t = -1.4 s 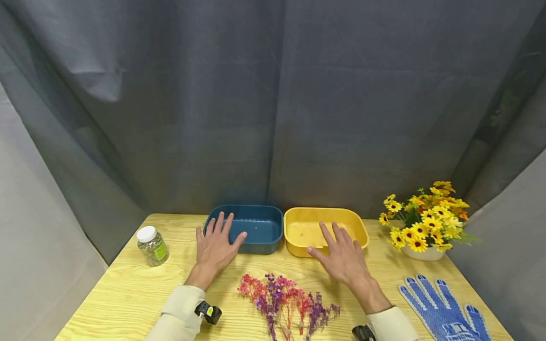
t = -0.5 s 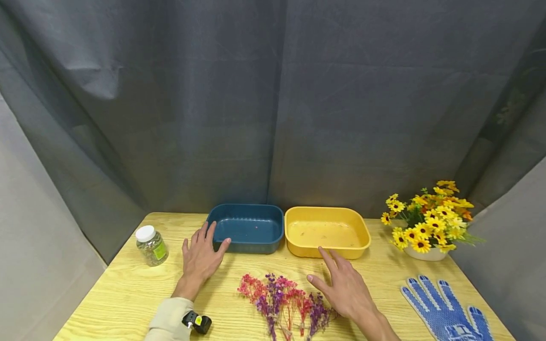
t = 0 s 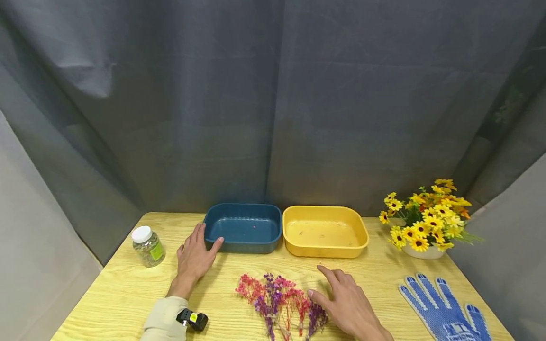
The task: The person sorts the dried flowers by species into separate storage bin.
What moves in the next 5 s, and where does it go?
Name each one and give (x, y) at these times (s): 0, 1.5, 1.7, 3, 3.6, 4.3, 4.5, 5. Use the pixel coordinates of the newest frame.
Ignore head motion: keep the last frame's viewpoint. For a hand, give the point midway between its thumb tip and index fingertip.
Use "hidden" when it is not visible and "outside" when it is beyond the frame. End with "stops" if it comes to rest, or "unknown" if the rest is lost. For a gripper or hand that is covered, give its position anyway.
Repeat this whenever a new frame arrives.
purple dried flower sprig: (316, 315) (313, 307) (314, 306) (322, 284) (316, 258) (299, 228) (293, 222) (282, 213)
right hand: (318, 273) (317, 314) (319, 314) (332, 290) (324, 267) (308, 237) (303, 231) (291, 221)

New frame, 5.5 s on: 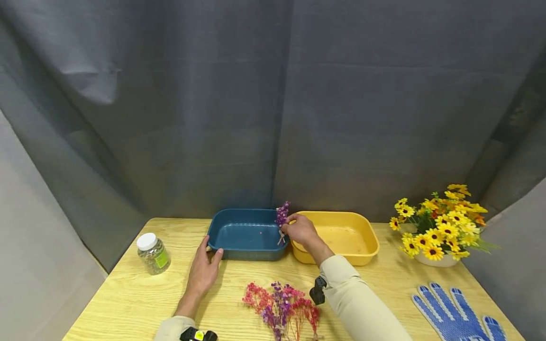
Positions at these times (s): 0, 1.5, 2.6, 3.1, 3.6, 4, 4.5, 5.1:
purple dried flower sprig: (282, 216) (272, 234) stops
right hand: (291, 224) (296, 231) (300, 261) (300, 276) (301, 293) (296, 311) (293, 316) (298, 311)

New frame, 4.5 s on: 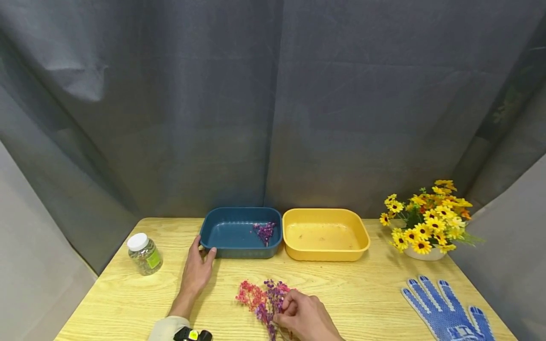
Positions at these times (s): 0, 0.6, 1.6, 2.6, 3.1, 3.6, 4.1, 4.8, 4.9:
small purple dried flower sprig: (276, 297) (276, 293) (281, 288) (288, 275) (286, 246) (276, 226) (271, 221) (266, 232) (266, 233)
right hand: (287, 312) (291, 307) (291, 289) (296, 276) (293, 249) (287, 229) (279, 223) stops

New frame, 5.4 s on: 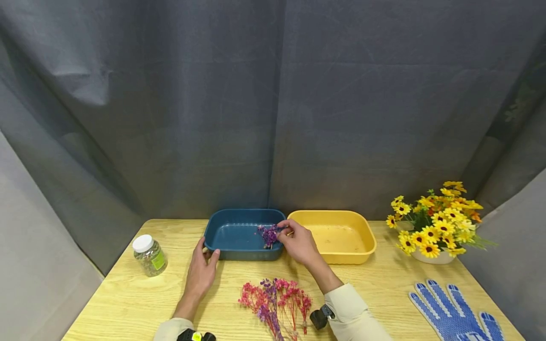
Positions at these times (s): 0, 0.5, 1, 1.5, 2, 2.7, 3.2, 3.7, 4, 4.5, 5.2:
tall purple dried flower sprig: (268, 309) (268, 309) (268, 309) (268, 309) (268, 309) (268, 309) (268, 309) (271, 305) (270, 300) (272, 296) (272, 296)
right hand: (286, 228) (288, 241) (290, 262) (287, 283) (286, 306) (284, 320) (281, 319) (282, 315) stops

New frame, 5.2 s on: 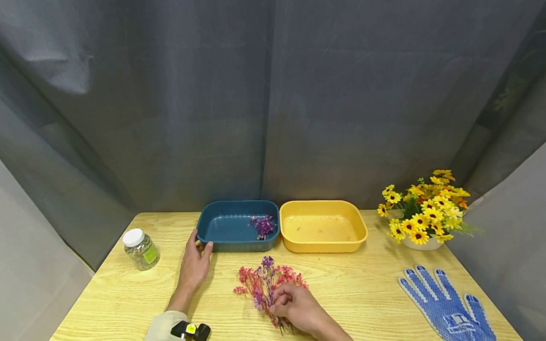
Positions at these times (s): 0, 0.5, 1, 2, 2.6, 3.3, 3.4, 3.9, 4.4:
tall purple dried flower sprig: (266, 287) (269, 284) (269, 281) (280, 259) (275, 224) (263, 212) (260, 209) (250, 210) (247, 228)
right hand: (279, 302) (281, 303) (279, 300) (287, 270) (282, 239) (273, 221) (272, 219) (265, 218) (269, 216)

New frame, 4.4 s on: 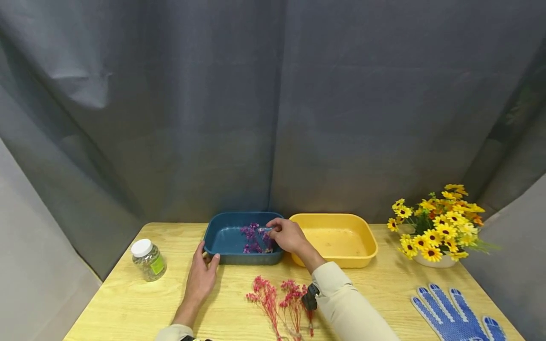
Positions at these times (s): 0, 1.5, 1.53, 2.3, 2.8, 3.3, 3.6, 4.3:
left hand: (220, 244) (221, 245) (221, 245) (218, 243) (222, 242) (234, 243) (241, 245) (271, 267)
right hand: (276, 228) (303, 244) (304, 245) (333, 247) (357, 246) (365, 245) (369, 244) (375, 246)

